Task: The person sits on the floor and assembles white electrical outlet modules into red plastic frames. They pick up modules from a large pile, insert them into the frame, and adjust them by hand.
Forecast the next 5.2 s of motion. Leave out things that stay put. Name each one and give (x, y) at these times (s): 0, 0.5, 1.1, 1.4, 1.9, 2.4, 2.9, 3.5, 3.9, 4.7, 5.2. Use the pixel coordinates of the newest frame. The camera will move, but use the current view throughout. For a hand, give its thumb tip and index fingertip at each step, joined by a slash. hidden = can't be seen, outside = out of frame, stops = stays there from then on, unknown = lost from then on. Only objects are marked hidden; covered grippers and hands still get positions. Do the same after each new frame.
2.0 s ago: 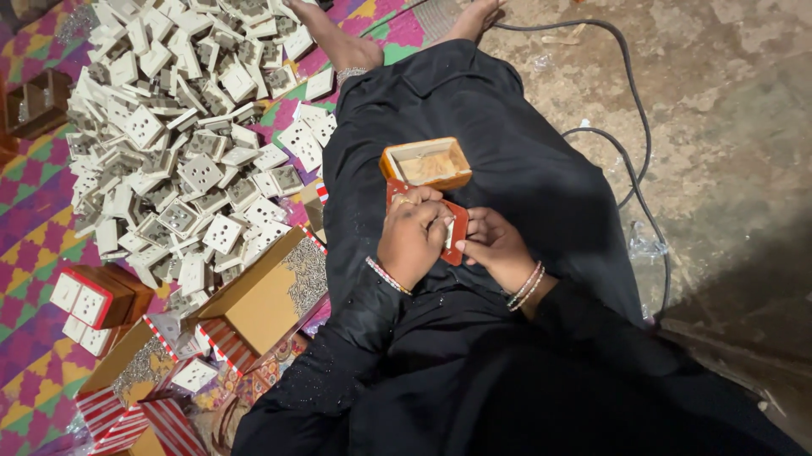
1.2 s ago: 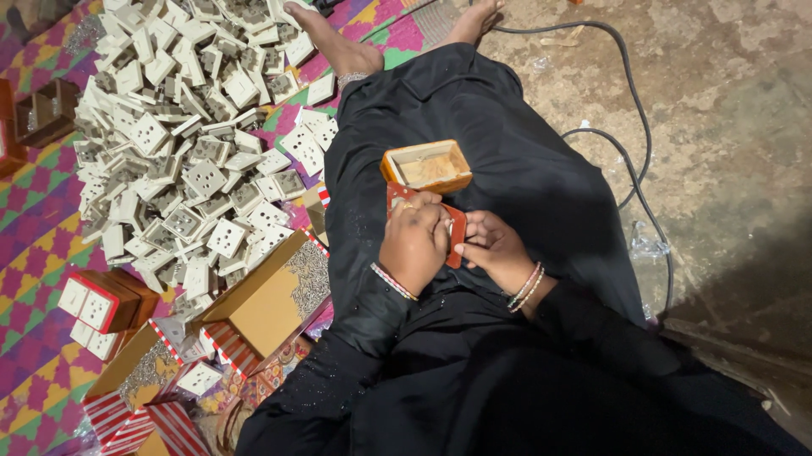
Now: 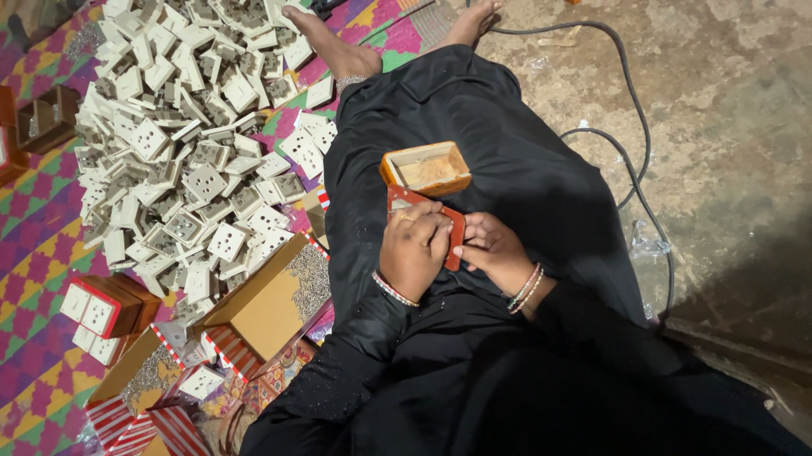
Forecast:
left hand: (447, 224)/(445, 220) (447, 226)/(444, 222) (445, 228)/(450, 219) (449, 225)/(447, 221) (447, 226)/(447, 218) (438, 232)/(448, 221) (441, 234)/(448, 225) (447, 235)/(453, 222) (445, 239)/(452, 220) (347, 208)/(342, 205) (347, 207)/(340, 197)
right hand: (457, 248)/(456, 225) (457, 248)/(456, 225) (458, 248)/(458, 226) (459, 248)/(458, 225) (458, 247)/(457, 225) (459, 249)/(457, 225) (460, 249)/(460, 226) (460, 251)/(460, 227) (465, 250)/(467, 223) (479, 255)/(478, 227) (477, 252)/(479, 225)

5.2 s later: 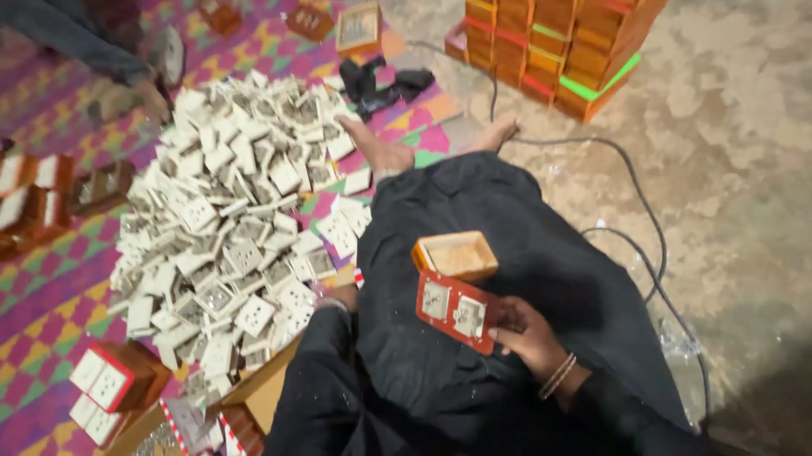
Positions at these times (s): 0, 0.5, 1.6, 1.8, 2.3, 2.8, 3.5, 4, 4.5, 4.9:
red faceplate with white socket and switch: (457, 312) (454, 310) (450, 296) stops
left hand: (364, 282)/(357, 272) (351, 298)/(356, 290) (464, 326)/(462, 323) stops
right hand: (492, 330)/(493, 304) (487, 330)/(486, 307) (479, 311)/(481, 293) stops

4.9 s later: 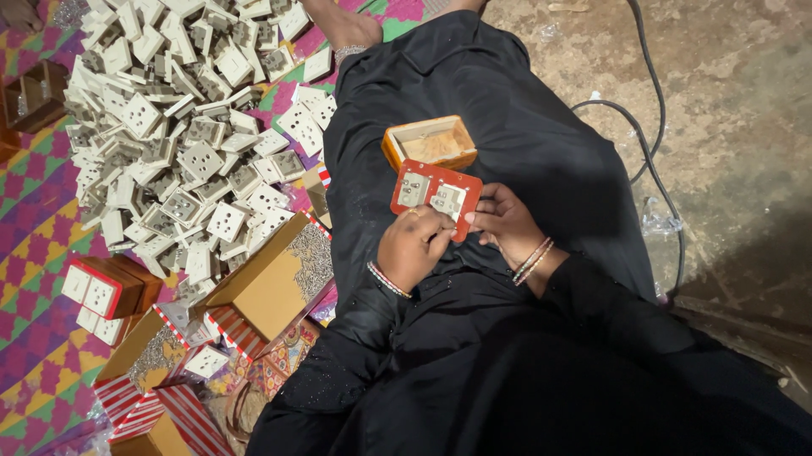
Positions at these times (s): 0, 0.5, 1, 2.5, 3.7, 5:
left hand: (450, 231)/(449, 226) (448, 231)/(452, 227) (451, 230)/(447, 230) (449, 232)/(448, 229) (439, 226)/(437, 216) (447, 230)/(433, 213)

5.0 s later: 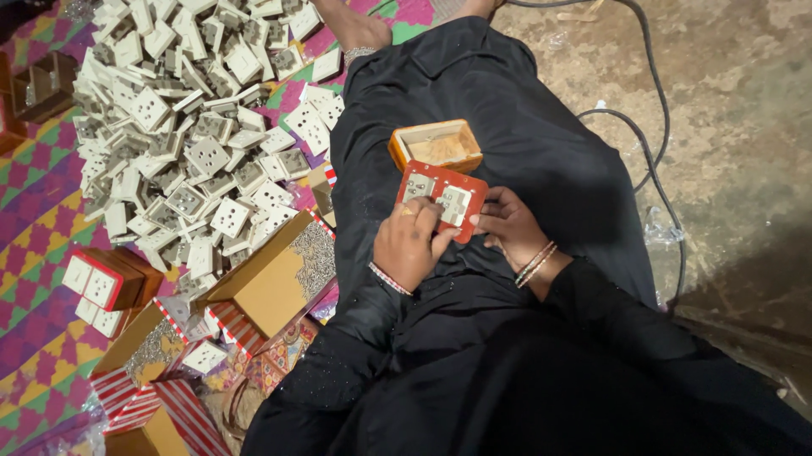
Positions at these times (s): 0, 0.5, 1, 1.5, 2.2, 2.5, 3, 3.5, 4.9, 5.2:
red faceplate with white socket and switch: (440, 200) (441, 202) (440, 203) (459, 236) (441, 177) (436, 149) (439, 149) (395, 139) (453, 219) (457, 216)
orange-brown wooden switch box: (435, 147) (435, 147) (435, 147) (435, 147) (435, 147) (443, 157) (442, 159) (397, 143) (454, 231) (458, 225)
left hand: (452, 231)/(439, 213) (450, 231)/(437, 212) (452, 230)/(436, 212) (399, 214)/(388, 190) (441, 220)/(445, 170) (434, 191)/(424, 131) (431, 184)/(435, 130) (398, 185)/(361, 120) (443, 269)/(426, 210) (445, 265)/(411, 204)
right hand: (474, 217)/(478, 198) (475, 217)/(478, 199) (475, 216)/(479, 197) (505, 221)/(492, 203) (538, 186)/(527, 164) (518, 195)/(510, 177) (513, 199)/(504, 183) (505, 195)/(498, 175) (502, 190)/(480, 184) (504, 184)/(485, 176)

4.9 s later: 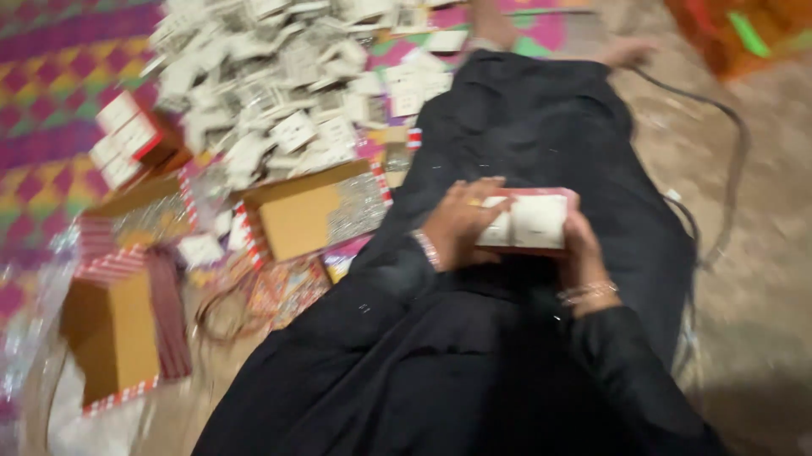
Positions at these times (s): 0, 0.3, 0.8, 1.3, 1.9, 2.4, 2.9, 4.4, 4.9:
red faceplate with white socket and switch: (520, 220) (526, 219) (558, 204) (528, 195) (522, 186) (526, 185) (507, 175) (541, 190) (520, 210)
orange-brown wooden switch box: (521, 229) (526, 226) (543, 200) (514, 196) (511, 187) (515, 187) (496, 178) (530, 192) (514, 211)
empty red-striped cardboard box: (121, 332) (121, 332) (121, 332) (121, 332) (121, 332) (121, 332) (103, 342) (159, 400) (159, 400)
red-striped cardboard box of screws: (137, 218) (137, 218) (137, 218) (137, 218) (137, 218) (137, 218) (137, 218) (119, 197) (202, 297)
left hand: (494, 259)/(510, 198) (499, 256)/(500, 187) (507, 206)/(500, 209) (310, 130)/(305, 130) (221, 210)/(214, 210) (175, 209)/(134, 212) (113, 282)/(110, 283) (204, 209)/(195, 210) (266, 293)/(261, 299)
right hand: (576, 214)/(550, 203) (579, 210)/(558, 198) (606, 195)/(573, 178) (575, 179)/(548, 175) (550, 153)/(540, 166) (548, 149)/(532, 161) (534, 144)/(519, 159) (581, 163)/(564, 169) (575, 188)/(551, 191)

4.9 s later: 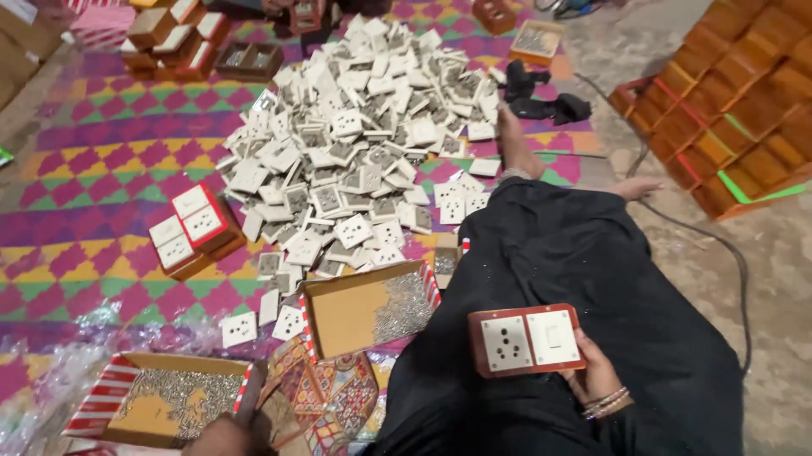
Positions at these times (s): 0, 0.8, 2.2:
red faceplate with white socket and switch: (527, 341) (528, 335) (145, 205)
orange-brown wooden switch box: (521, 342) (522, 334) (156, 209)
red-striped cardboard box of screws: (167, 400) (159, 376) (159, 376)
left hand: (244, 402)/(235, 408) (469, 354)/(472, 342) (138, 233)/(147, 229)
right hand: (582, 327)/(557, 324) (583, 302)/(557, 303) (492, 320)/(483, 266)

